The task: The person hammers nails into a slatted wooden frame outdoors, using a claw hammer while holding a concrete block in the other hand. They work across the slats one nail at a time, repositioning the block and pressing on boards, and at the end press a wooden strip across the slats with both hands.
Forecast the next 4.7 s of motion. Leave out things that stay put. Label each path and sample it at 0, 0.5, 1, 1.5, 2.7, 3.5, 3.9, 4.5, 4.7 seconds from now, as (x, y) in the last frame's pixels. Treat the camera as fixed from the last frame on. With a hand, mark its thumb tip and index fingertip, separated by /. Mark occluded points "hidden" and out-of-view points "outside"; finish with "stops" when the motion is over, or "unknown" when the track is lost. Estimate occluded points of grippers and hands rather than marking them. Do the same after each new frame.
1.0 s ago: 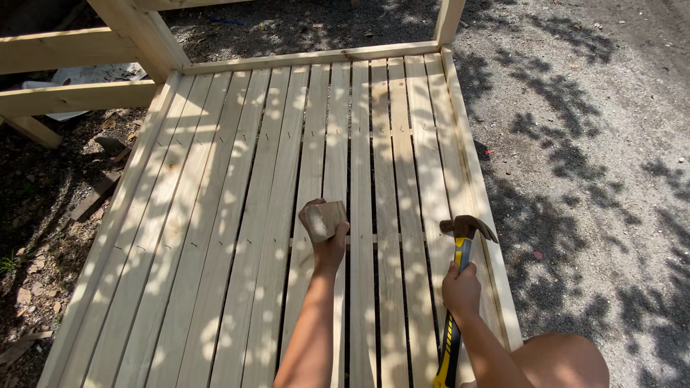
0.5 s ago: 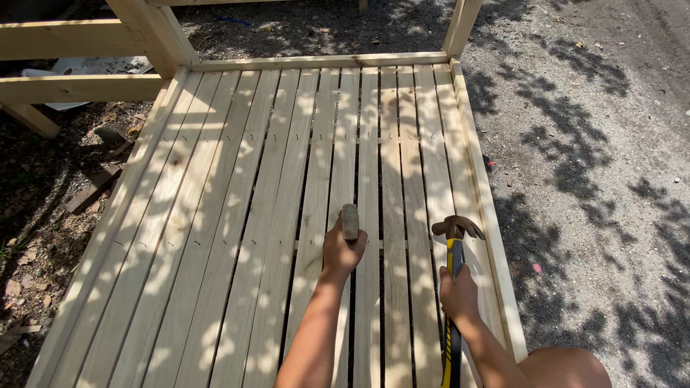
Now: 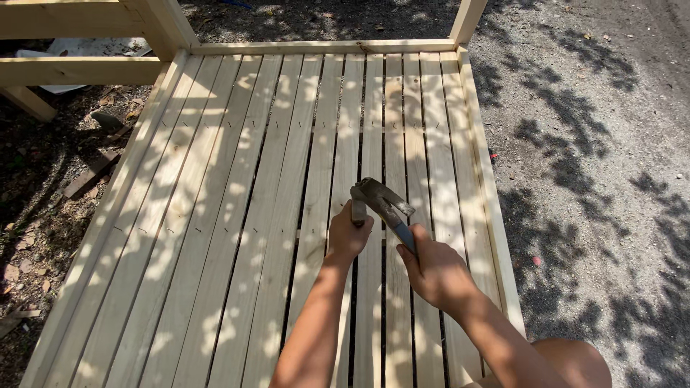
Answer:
claw hammer with yellow and black handle: (404, 235) (399, 243) (422, 248) (439, 238) (391, 267) (397, 261) (398, 269) (408, 274) (412, 281)
short wooden block: (358, 211) (358, 215) (355, 209) (353, 211) (351, 209) (348, 205) (349, 219) (318, 252) (328, 261)
left hand: (370, 216)/(360, 212) (374, 217)/(361, 209) (366, 220)/(359, 214) (364, 220)/(358, 216) (364, 222)/(356, 216) (361, 217)/(353, 216) (361, 220)/(348, 196) (297, 254)/(303, 258) (309, 267)/(324, 282)
right hand: (403, 241)/(413, 225) (398, 255)/(408, 249) (410, 251)/(415, 256) (430, 245)/(431, 247) (382, 261)/(395, 261) (386, 249)/(397, 250) (387, 266)/(400, 263) (400, 266)/(411, 269) (406, 268)/(413, 271)

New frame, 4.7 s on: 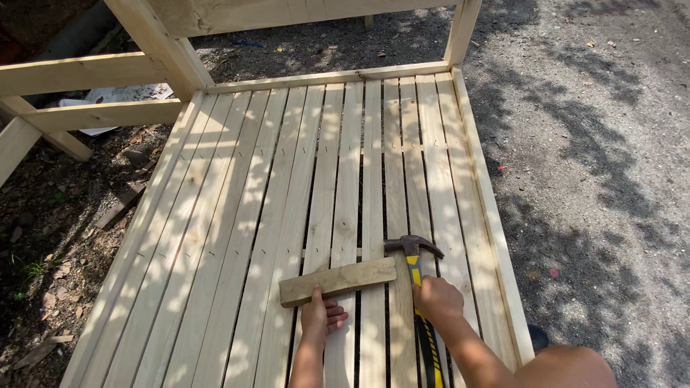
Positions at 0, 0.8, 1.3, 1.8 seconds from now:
claw hammer with yellow and black handle: (420, 299) (423, 315) stops
left hand: (319, 288)/(335, 302) (369, 272)/(324, 225) (379, 287)/(336, 233) (383, 287)/(341, 234)
right hand: (415, 285)/(423, 288) (375, 254)/(375, 217) (392, 256)/(396, 221) (395, 258)/(401, 222)

